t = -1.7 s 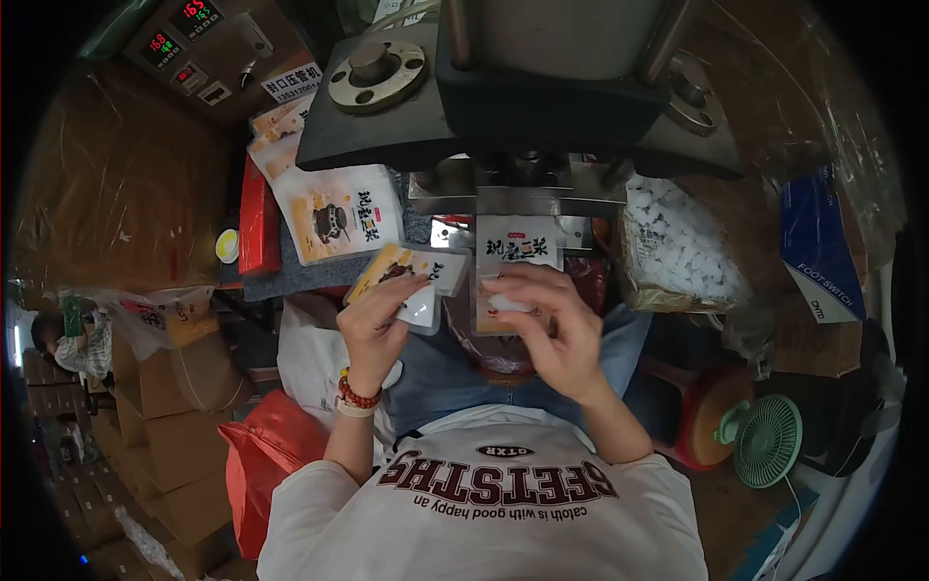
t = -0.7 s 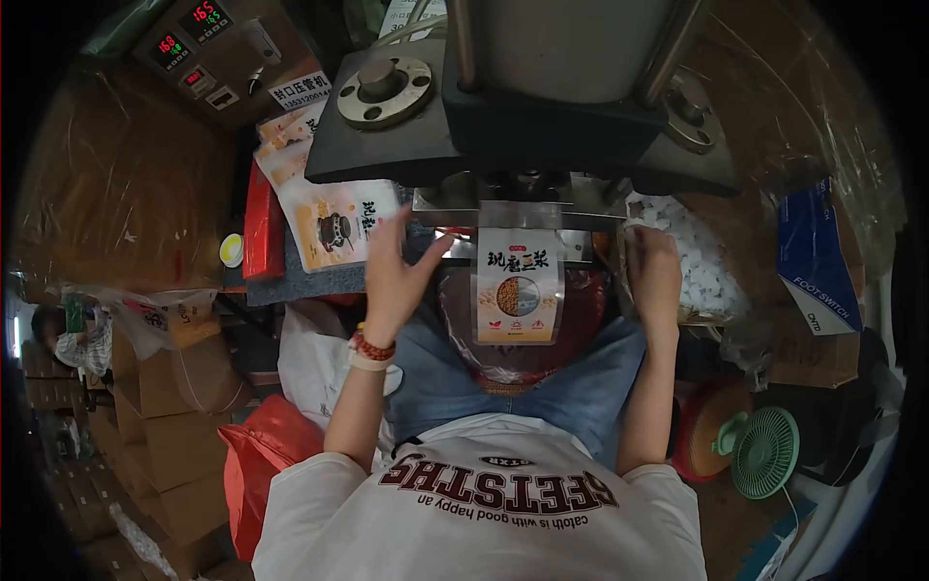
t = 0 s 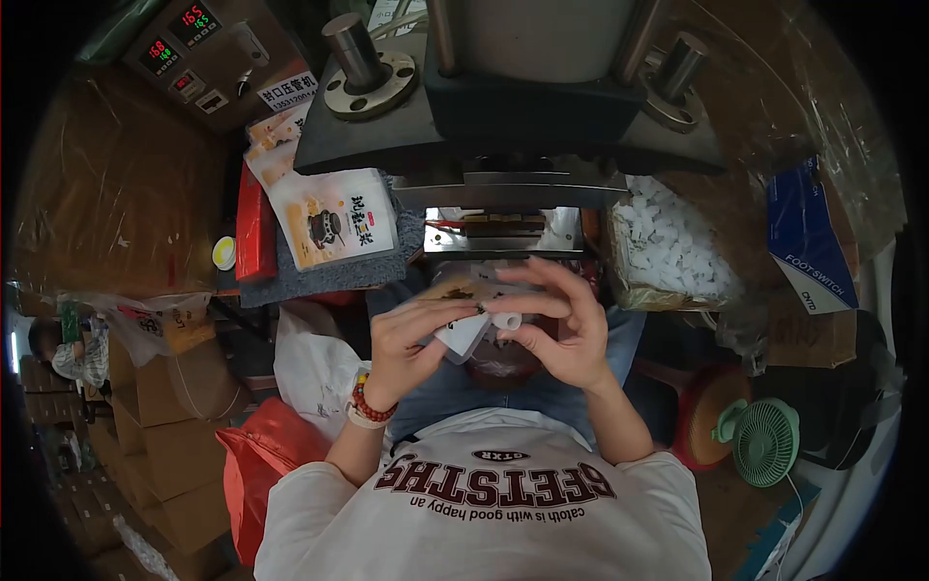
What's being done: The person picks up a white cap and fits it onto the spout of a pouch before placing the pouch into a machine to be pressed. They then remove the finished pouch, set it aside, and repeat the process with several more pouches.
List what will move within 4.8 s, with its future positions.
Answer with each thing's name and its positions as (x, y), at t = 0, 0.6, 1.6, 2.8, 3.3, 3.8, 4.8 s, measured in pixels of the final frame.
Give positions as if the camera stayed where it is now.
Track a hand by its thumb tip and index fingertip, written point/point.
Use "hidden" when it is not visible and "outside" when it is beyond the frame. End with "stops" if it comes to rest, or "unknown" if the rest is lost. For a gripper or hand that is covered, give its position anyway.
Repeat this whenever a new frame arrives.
printed pouch: (462, 322) (509, 303) (506, 271) hidden hidden hidden hidden
printed pouch: (337, 221) (337, 221) (405, 295) (505, 280) (505, 280) hidden hidden
printed pouch: hidden hidden (333, 217) (333, 217) (402, 295) (507, 308) (502, 271)
printed pouch: hidden hidden hidden hidden (335, 217) (335, 217) (415, 299)
white spout cap: (507, 321) (509, 231) hidden hidden hidden hidden hidden
white spout cap: hidden hidden hidden (637, 234) (491, 310) (508, 234) (503, 224)
left hand: (438, 331)/(465, 307) (498, 275)/(505, 285) (400, 322)/(423, 290) (454, 242)/(438, 225) (395, 322)/(415, 293) (502, 277)/(508, 285) (409, 324)/(437, 295)
right hand: (506, 331)/(527, 259) (616, 250)/(629, 223) (491, 323)/(476, 303) (634, 235)/(635, 216) (501, 322)/(497, 295) (612, 257)/(629, 226) (495, 332)/(487, 305)

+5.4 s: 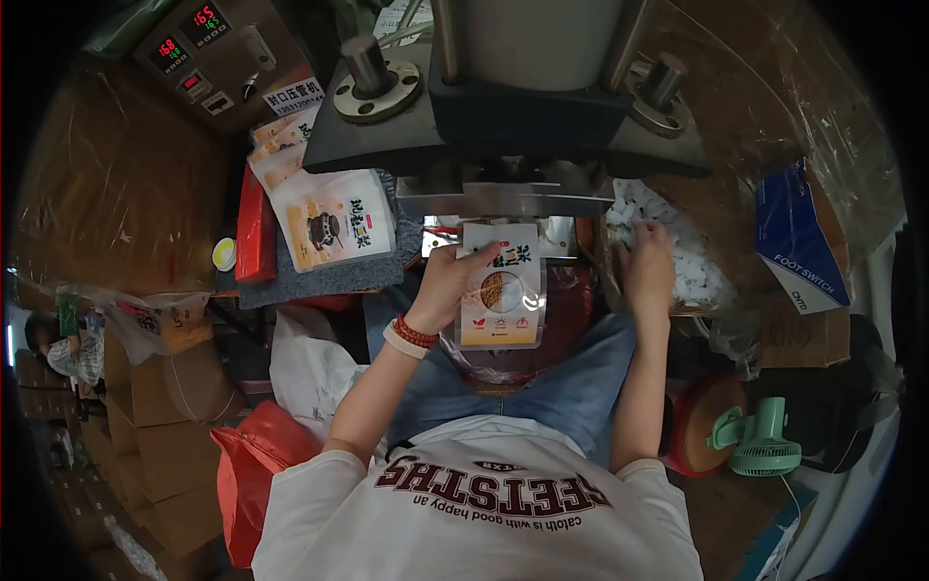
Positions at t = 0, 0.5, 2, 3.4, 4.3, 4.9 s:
printed pouch: (335, 221) (357, 272) (500, 282) hidden hidden hidden
printed pouch: hidden (335, 217) (359, 272) (462, 295) (500, 283) (500, 283)
printed pouch: hidden hidden (336, 219) (336, 219) (336, 219) (408, 296)
white spout cap: hidden hidden (616, 244) hidden hidden (499, 227)
left hand: (495, 249)/(502, 250) (371, 302)/(376, 266) (371, 303)/(378, 273) (467, 317)/(487, 294) (452, 240)/(434, 222) (403, 322)/(421, 292)
right hand: (636, 237)/(643, 220) (629, 243)/(636, 229) (614, 253)/(623, 226) (544, 323)/(530, 291) (622, 244)/(625, 221) (510, 327)/(508, 287)

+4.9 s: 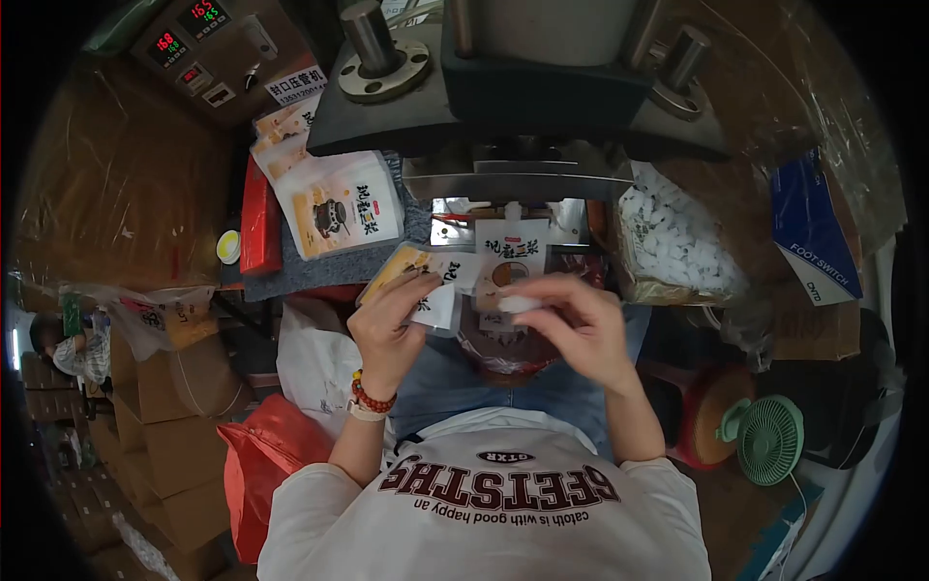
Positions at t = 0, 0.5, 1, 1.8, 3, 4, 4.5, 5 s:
printed pouch: (418, 285) (511, 297) (513, 264) hidden hidden hidden hidden hidden
printed pouch: (341, 208) (341, 208) (342, 207) (485, 298) (507, 254) hidden hidden hidden
printed pouch: hidden hidden hidden (344, 206) (411, 287) (511, 264) (511, 264) hidden
printed pouch: hidden hidden hidden hidden (339, 205) (364, 231) (424, 297) (514, 273)
white spout cap: (517, 304) (515, 223) hidden hidden hidden hidden hidden hidden
white spout cap: hidden hidden (650, 224) (511, 291) (512, 209) hidden hidden hidden
white spout cap: hidden hidden hidden hidden hidden (652, 229) (492, 293) hidden
left hand: (412, 312)/(431, 280) (510, 280)/(511, 290) (410, 233)/(361, 189) (470, 321)/(478, 305) (403, 313)/(428, 282) (392, 279)/(388, 235) (422, 317)/(445, 291) (505, 246)/(514, 246)
right hand: (525, 316)/(522, 275) (624, 239)/(632, 218) (642, 224)/(649, 209) (513, 305)/(515, 265) (497, 309)/(482, 280) (643, 230)/(640, 215) (513, 318)/(486, 285) (636, 224)/(635, 212)

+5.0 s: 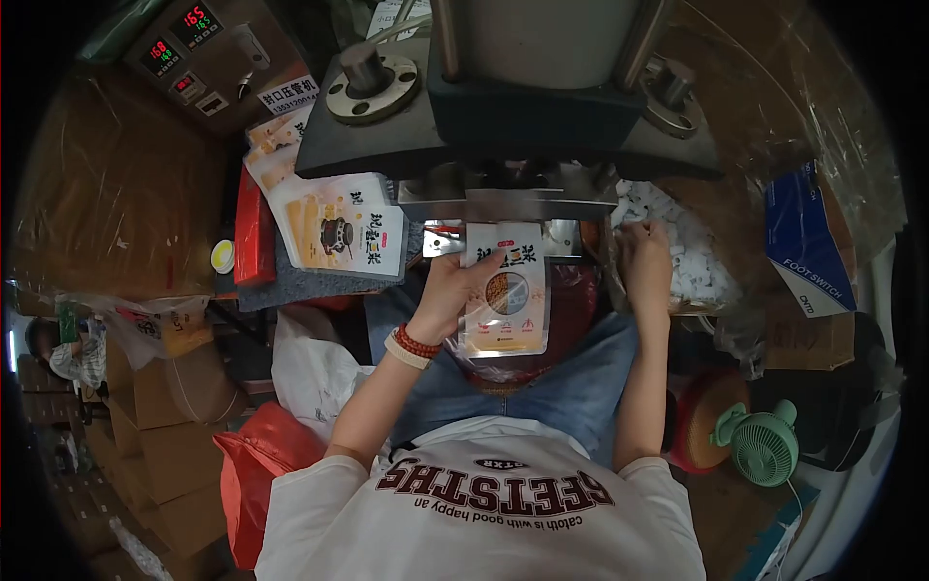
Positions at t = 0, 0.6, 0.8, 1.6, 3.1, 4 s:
printed pouch: (344, 235) (375, 278) (413, 294) (503, 307) (501, 277) hidden
printed pouch: hidden (335, 219) (335, 219) (335, 219) (414, 308) (506, 285)
white spout cap: hidden (561, 289) (478, 324) (538, 295) (502, 238) hidden
left hand: (497, 259)/(505, 258) (376, 309)/(390, 284) (403, 329)/(427, 302) (491, 306)/(491, 293) (405, 331)/(431, 301) (393, 265)/(355, 218)
right hand: (628, 236)/(628, 223) (545, 305)/(557, 277) (480, 326)/(486, 307) (538, 303)/(547, 282) (497, 333)/(477, 312) (653, 237)/(647, 228)

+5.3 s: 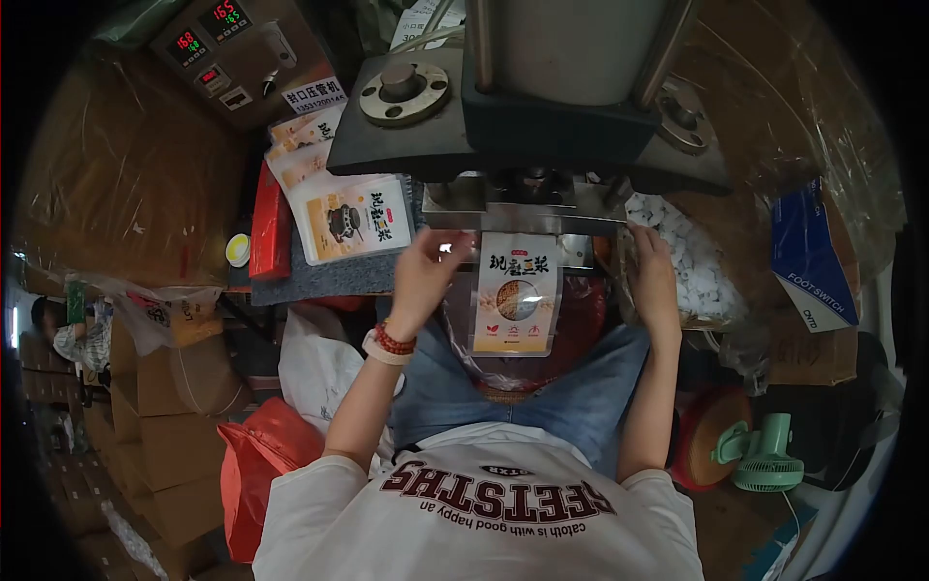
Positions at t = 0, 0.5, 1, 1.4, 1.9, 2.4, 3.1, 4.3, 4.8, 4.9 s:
printed pouch: (354, 219) (409, 294) (509, 326) (519, 295) (519, 288) hidden hidden hidden hidden hidden
printed pouch: hidden (356, 220) (356, 220) (356, 220) (401, 286) (507, 324) (508, 300) stops
printed pouch: hidden hidden hidden hidden (351, 220) (351, 220) (374, 251) (346, 224) (342, 216) (334, 223)
white spout cap: hidden (534, 307) (523, 261) hidden hidden hidden hidden hidden hidden hidden
white spout cap: hidden hidden hidden hidden (536, 304) (523, 261) hidden hidden hidden hidden
white spout cap: hidden hidden hidden hidden hidden hidden (658, 241) (519, 342) (495, 371) (498, 374)
left hand: (470, 246)/(458, 231) (399, 323)/(416, 296) (506, 324)/(504, 316) (512, 267)/(516, 271) (394, 316)/(414, 289) (507, 315)/(506, 309) (393, 292)/(388, 254) (412, 209)/(361, 190) (394, 196)/(346, 171) (373, 206)/(332, 180)
right hand: (634, 246)/(632, 225) (535, 323)/(530, 293) (578, 297)/(590, 255) (630, 271)/(640, 253) (531, 313)/(533, 293) (563, 287)/(579, 252) (650, 248)/(653, 235) (519, 349)/(520, 330) (492, 376)/(492, 357) (495, 377)/(496, 361)

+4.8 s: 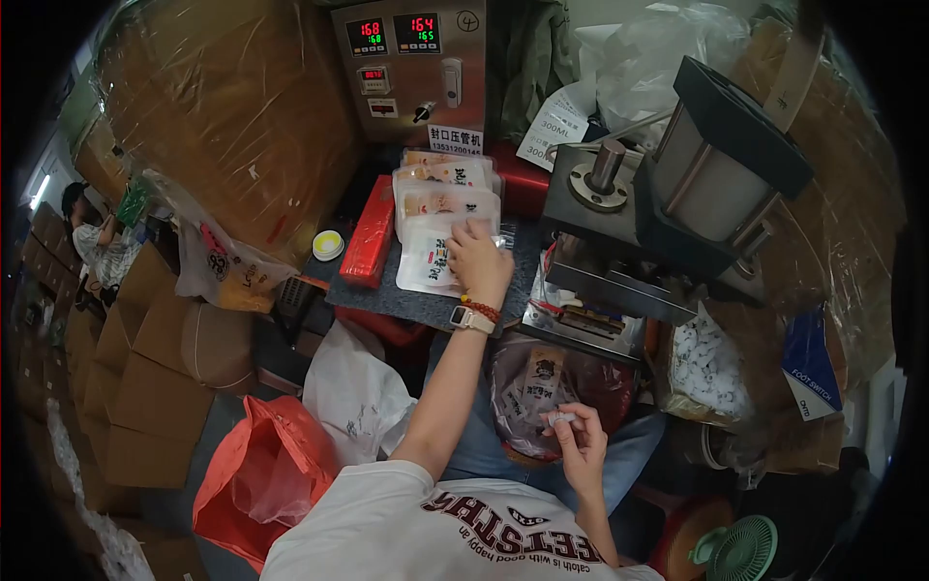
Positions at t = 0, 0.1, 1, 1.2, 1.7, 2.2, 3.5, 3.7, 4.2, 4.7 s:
printed pouch: (443, 256) (436, 258) (453, 245) (452, 256) (448, 272) (442, 272) (537, 371) (573, 386) (596, 364) (603, 359)
printed pouch: hidden hidden hidden hidden hidden hidden (481, 285) (481, 285) (481, 285) (489, 332)
white spout cap: (560, 420) (561, 423) (655, 402) (632, 400) (554, 431) (551, 428) (581, 394) (601, 384) hidden hidden
left hand: (498, 254)/(467, 218) (483, 257)/(457, 220) (410, 226)/(402, 186) (485, 255)/(479, 219) (455, 311)/(444, 279) (333, 256)/(327, 248) (515, 389)/(546, 372) (548, 404)/(563, 394) (582, 335)/(584, 345) (478, 359)/(492, 340)
right hand: (557, 423)/(559, 408) (559, 425)/(561, 413) (646, 403)/(656, 386) (630, 402)/(641, 381) (549, 436)/(552, 425) (547, 432)/(551, 421) (583, 400)/(593, 381) (596, 395)/(605, 368) (675, 370)/(680, 363) (640, 381)/(651, 352)

